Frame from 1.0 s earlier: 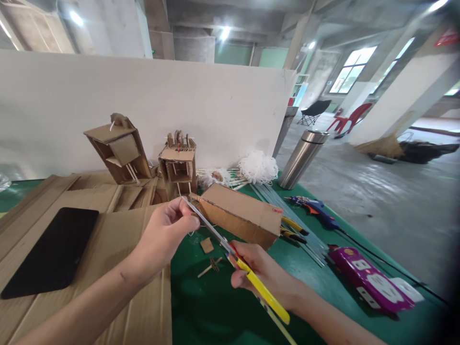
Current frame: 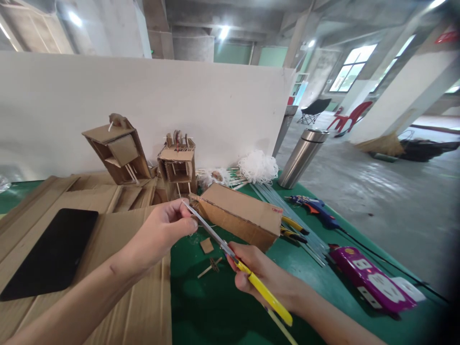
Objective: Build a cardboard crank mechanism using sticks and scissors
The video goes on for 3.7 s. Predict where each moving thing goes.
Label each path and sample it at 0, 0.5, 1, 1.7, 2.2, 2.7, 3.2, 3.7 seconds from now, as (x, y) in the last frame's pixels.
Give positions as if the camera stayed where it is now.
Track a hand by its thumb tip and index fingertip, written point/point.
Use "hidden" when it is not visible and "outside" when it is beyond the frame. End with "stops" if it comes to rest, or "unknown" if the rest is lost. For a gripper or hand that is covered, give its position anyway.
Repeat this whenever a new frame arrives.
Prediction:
yellow and red handled scissors: (234, 259) (234, 257) (231, 256) (223, 257) stops
left hand: (200, 223)/(186, 226) (196, 224)/(183, 225) (185, 218)/(185, 216) (192, 218)/(192, 220) (190, 215)/(190, 218) (178, 200)/(182, 208) (180, 236)/(183, 243) (182, 233)/(185, 241)
right hand: (221, 273)/(242, 273) (220, 277)/(244, 272) (218, 282)/(240, 272) (214, 285)/(233, 259) (214, 288)/(233, 259) (216, 288)/(234, 257) (220, 275)/(235, 253) (221, 273)/(235, 251)

